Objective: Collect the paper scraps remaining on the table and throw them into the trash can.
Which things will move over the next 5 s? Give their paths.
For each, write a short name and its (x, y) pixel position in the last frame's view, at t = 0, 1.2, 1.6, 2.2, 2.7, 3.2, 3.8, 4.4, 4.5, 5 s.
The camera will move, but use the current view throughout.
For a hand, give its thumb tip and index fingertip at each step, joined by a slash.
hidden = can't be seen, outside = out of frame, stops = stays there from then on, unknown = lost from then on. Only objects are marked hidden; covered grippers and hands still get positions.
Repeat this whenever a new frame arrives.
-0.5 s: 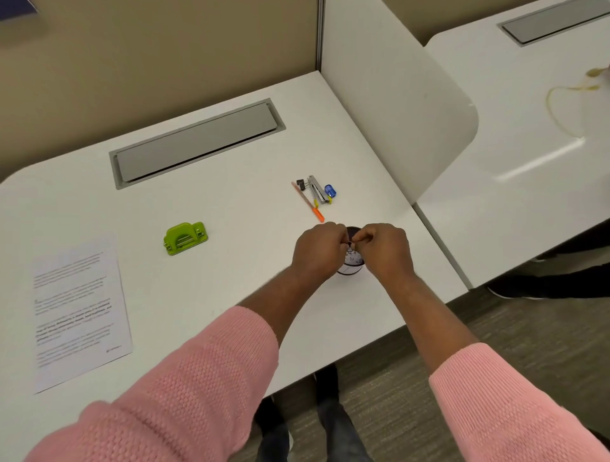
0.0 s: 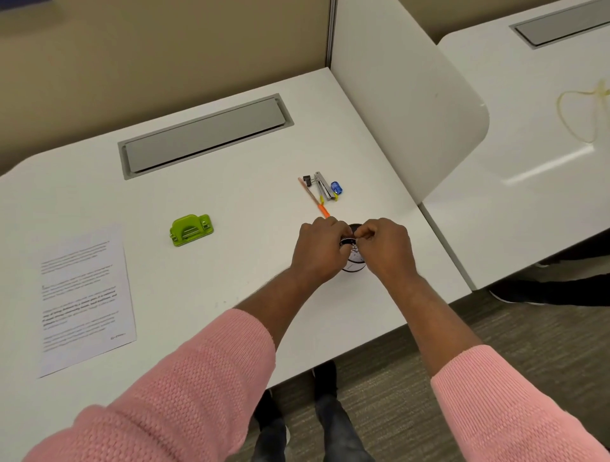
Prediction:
left hand: (345, 243)/(346, 235) (212, 319)/(212, 307) (218, 307)/(221, 303) (211, 317)/(220, 313) (261, 266)/(272, 259) (345, 234)/(349, 236) (343, 244)/(343, 231) (211, 317)/(206, 310) (210, 316)/(206, 309) (213, 306)/(219, 308)
right hand: (362, 240)/(355, 235) (239, 311)/(234, 311) (238, 305)/(232, 308) (244, 299)/(235, 296) (288, 258)/(290, 251) (366, 237)/(365, 231) (357, 237)/(352, 234) (235, 310)/(239, 301) (229, 312)/(234, 304) (230, 303)/(236, 311)

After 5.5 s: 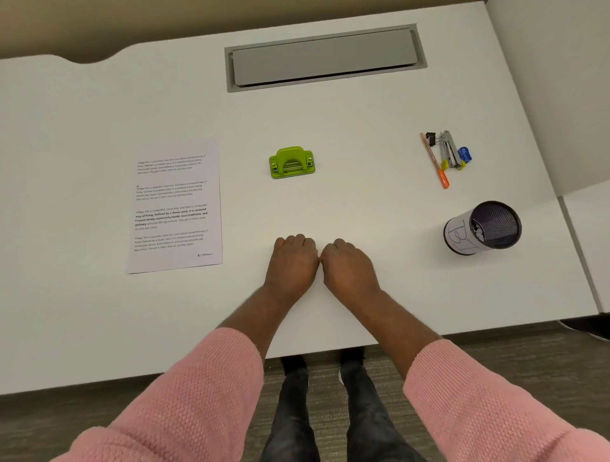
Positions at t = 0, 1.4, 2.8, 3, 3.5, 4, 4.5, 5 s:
tiny white paper scraps: hidden hidden (316, 255) (315, 255) (319, 251) (373, 242) (430, 232) (504, 220)
left hand: (307, 251)/(305, 259) (500, 217)/(498, 220) (304, 254)/(305, 253) (302, 252)/(305, 258) (308, 243)/(309, 249) (309, 253)/(307, 252) (457, 213)/(449, 215) (498, 210)/(495, 213)
right hand: (335, 262)/(334, 267) (523, 226)/(515, 222) (327, 257)/(326, 260) (327, 253)/(331, 263) (332, 254)/(333, 260) (346, 253)/(346, 258) (473, 217)/(468, 223) (531, 222)/(517, 225)

